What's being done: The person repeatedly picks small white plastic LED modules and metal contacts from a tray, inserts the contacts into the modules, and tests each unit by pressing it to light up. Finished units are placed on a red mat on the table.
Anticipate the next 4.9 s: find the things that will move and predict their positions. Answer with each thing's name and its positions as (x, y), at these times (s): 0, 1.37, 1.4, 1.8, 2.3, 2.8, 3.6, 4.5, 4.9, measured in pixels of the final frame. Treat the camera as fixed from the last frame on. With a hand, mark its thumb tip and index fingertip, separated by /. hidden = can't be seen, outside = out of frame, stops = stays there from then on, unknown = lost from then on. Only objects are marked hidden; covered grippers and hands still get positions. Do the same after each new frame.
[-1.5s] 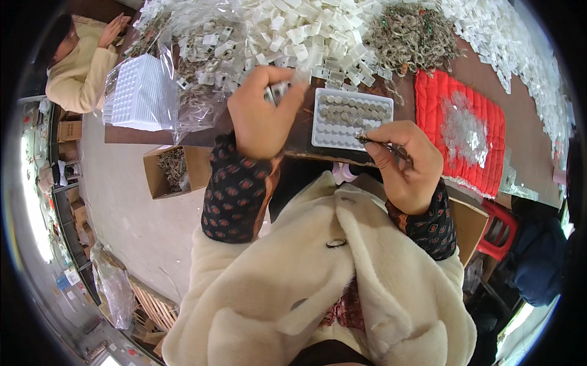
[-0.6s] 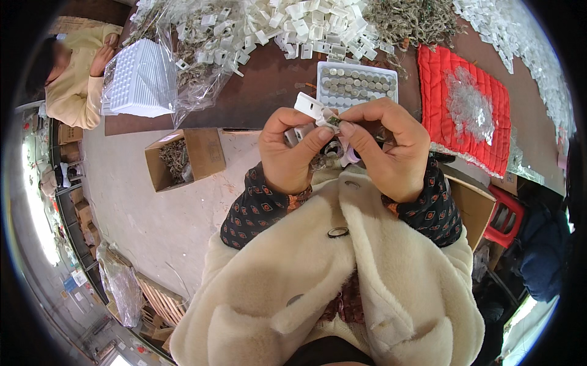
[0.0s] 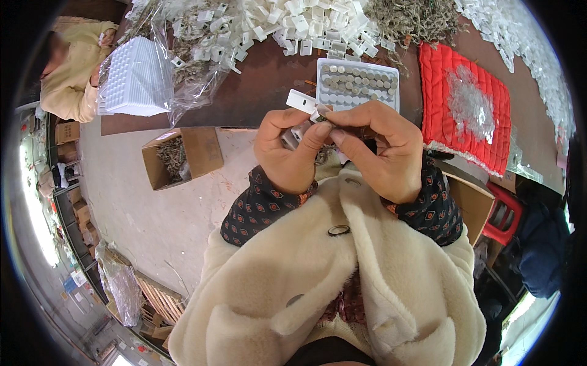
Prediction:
white hinged plastic battery case: (306, 105) (295, 110) (298, 112) (313, 112) (319, 111) (325, 102) (324, 105) (322, 106) (328, 118)
left hand: (322, 128)/(304, 118) (291, 126)/(288, 116) (294, 126)/(291, 117) (307, 127)/(305, 118) (312, 126)/(311, 116) (318, 125)/(315, 113) stops
right hand: (340, 133)/(333, 115) (387, 112)/(387, 95) (390, 108)/(391, 93) (377, 99)/(374, 85) (376, 97)/(368, 82) (351, 120)/(342, 110) (344, 124)/(330, 109) (341, 117)/(335, 108) (348, 112)/(342, 96)

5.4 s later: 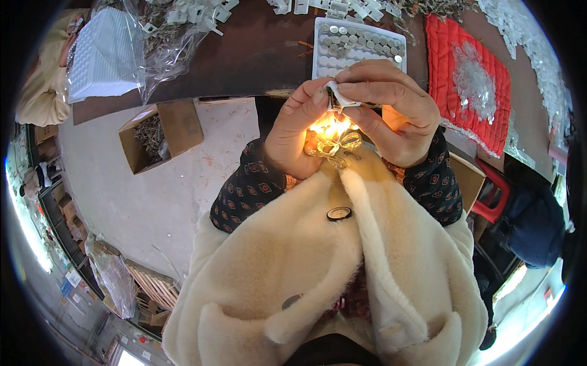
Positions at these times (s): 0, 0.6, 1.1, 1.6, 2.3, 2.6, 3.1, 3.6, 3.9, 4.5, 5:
white hinged plastic battery case: (338, 95) (332, 90) (323, 100) (356, 109) (367, 102) (359, 106) (335, 101) (249, 47) (166, 15) hidden hidden
coiled LED light string: (334, 140) (332, 136) (328, 147) (354, 150) (360, 144) (349, 145) (339, 138) (334, 141) (154, 38) hidden hidden
coiled LED light string: hidden hidden hidden hidden hidden hidden hidden (422, 40) (439, 59) (373, 96) (386, 90)
left hand: (319, 94)/(332, 83) (303, 83)/(330, 75) (312, 101)/(321, 97) (347, 105)/(350, 105) (357, 106)/(358, 96) (350, 106)/(348, 94) (318, 85)/(336, 83) (336, 107)/(333, 101) (204, 1)/outside (347, 77)/(354, 82) (282, 9)/(270, 11)
right hand: (351, 108)/(343, 91) (346, 105)/(340, 89) (344, 117)/(343, 103) (452, 116)/(455, 109) (397, 121)/(384, 97) (382, 116)/(379, 98) (421, 35)/(426, 31) (429, 27)/(431, 17) (441, 54)/(440, 38) (372, 96)/(371, 79) (377, 83)/(381, 73)

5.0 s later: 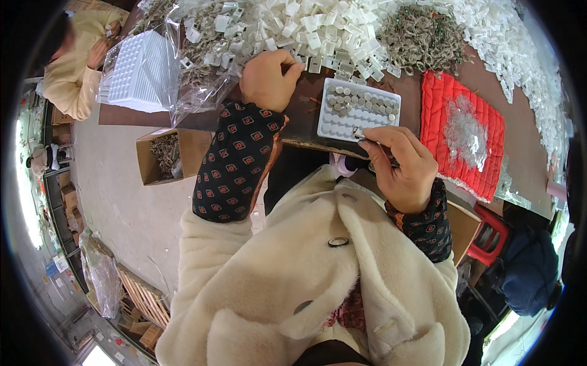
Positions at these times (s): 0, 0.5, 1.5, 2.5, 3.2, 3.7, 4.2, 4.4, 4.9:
white hinged plastic battery case: hidden (341, 132) (319, 131) (315, 120) (304, 120) (306, 120) (316, 119) (318, 123) (323, 121)
coiled LED light string: (374, 146) (357, 158) (336, 151) (327, 172) (308, 164) (308, 164) (315, 166) stops
left hand: (300, 64)/(290, 64) (343, 152)/(337, 114) (328, 155)/(318, 133) (309, 141)/(301, 129) (291, 132)/(296, 123) (292, 132)/(294, 123) (308, 137)/(307, 125) (306, 138)/(308, 128) (310, 138)/(311, 129)
right hand: (368, 140)/(371, 133) (356, 150)/(351, 134) (348, 153)/(342, 140) (336, 161)/(331, 139) (357, 114)/(352, 103) (350, 116)/(346, 105) (333, 140)/(326, 128) (335, 141)/(327, 128) (332, 153)/(322, 130)

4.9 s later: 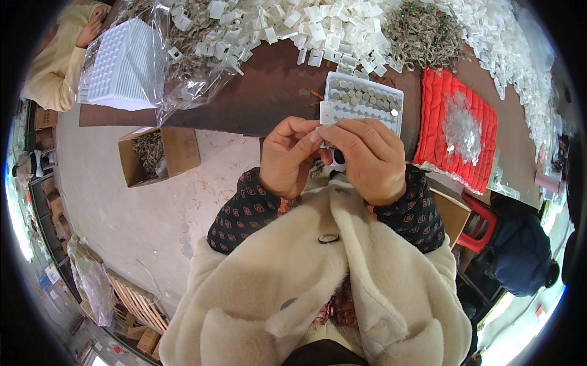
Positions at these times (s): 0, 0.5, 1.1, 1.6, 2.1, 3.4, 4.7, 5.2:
white hinged plastic battery case: (327, 117) (317, 116) (318, 119) (335, 139) (318, 139) (351, 151) (347, 164) (315, 135)
coiled LED light string: (317, 167) (313, 164) (321, 172) (329, 178) (326, 182) (348, 184) (334, 192) hidden
left hand: (313, 134)/(314, 125) (302, 127)/(307, 119) (304, 131)/(309, 124) (316, 138)/(327, 136) (301, 132)/(322, 123) (339, 145)/(342, 144) (340, 161)/(340, 147) (317, 131)/(329, 126)
right hand: (338, 151)/(330, 127) (359, 103)/(350, 92) (334, 146)/(330, 133) (341, 143)/(339, 128) (334, 152)/(332, 142) (449, 148)/(451, 141) (362, 163)/(364, 154) (376, 63)/(379, 57)

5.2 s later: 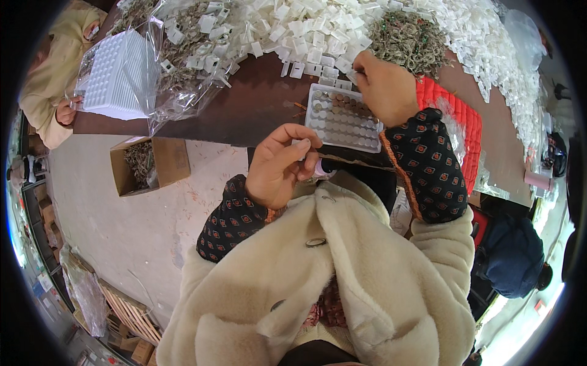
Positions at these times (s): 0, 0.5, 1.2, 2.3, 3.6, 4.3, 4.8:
white hinged plastic battery case: (353, 76) (319, 131) (310, 133) (316, 139) (304, 128) (296, 126) (291, 125)
coiled LED light string: hidden hidden (407, 99) (338, 157) (331, 171) (317, 167) (311, 165)
left hand: (300, 140)/(311, 135) (318, 144)/(322, 134) (306, 143)/(314, 141) (323, 160)/(323, 138) (305, 147)/(295, 136) (292, 141)/(285, 133) (285, 139)/(280, 131)
right hand: (357, 74)/(361, 67) (358, 128)/(361, 120) (426, 105)/(422, 94) (352, 154)/(347, 144) (329, 156)/(338, 147) (333, 144)/(327, 132) (324, 111)/(323, 99)

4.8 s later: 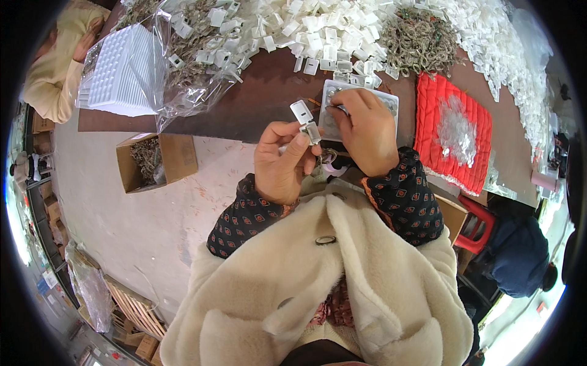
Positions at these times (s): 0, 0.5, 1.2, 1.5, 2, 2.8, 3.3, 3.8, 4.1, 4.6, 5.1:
white hinged plastic battery case: (305, 122) (306, 119) (310, 114) (304, 117) (305, 116) (306, 115) (324, 140) (312, 141) (324, 146) (331, 147) (343, 155)
coiled LED light string: (326, 163) (322, 161) (323, 167) (323, 158) (322, 158) (318, 162) (328, 176) (318, 186) (326, 184) (327, 182) (334, 186)
left hand: (299, 136)/(294, 128) (295, 133)/(295, 123) (303, 136)/(304, 126) (295, 129)/(297, 120) (296, 127)/(296, 118) (296, 133)/(302, 127) (306, 140)/(316, 139) (297, 134)/(318, 129) (306, 140)/(318, 141) (317, 144)/(323, 140) (328, 149)/(333, 146)
right hand: (338, 108)/(337, 95) (341, 106)/(337, 94) (330, 151)/(317, 125) (335, 103)/(333, 89) (343, 102)/(339, 92) (325, 147)/(321, 125) (330, 152)/(328, 135) (326, 153)/(325, 143) (364, 161)/(364, 143) (443, 135)/(444, 131) (353, 176)/(348, 143)

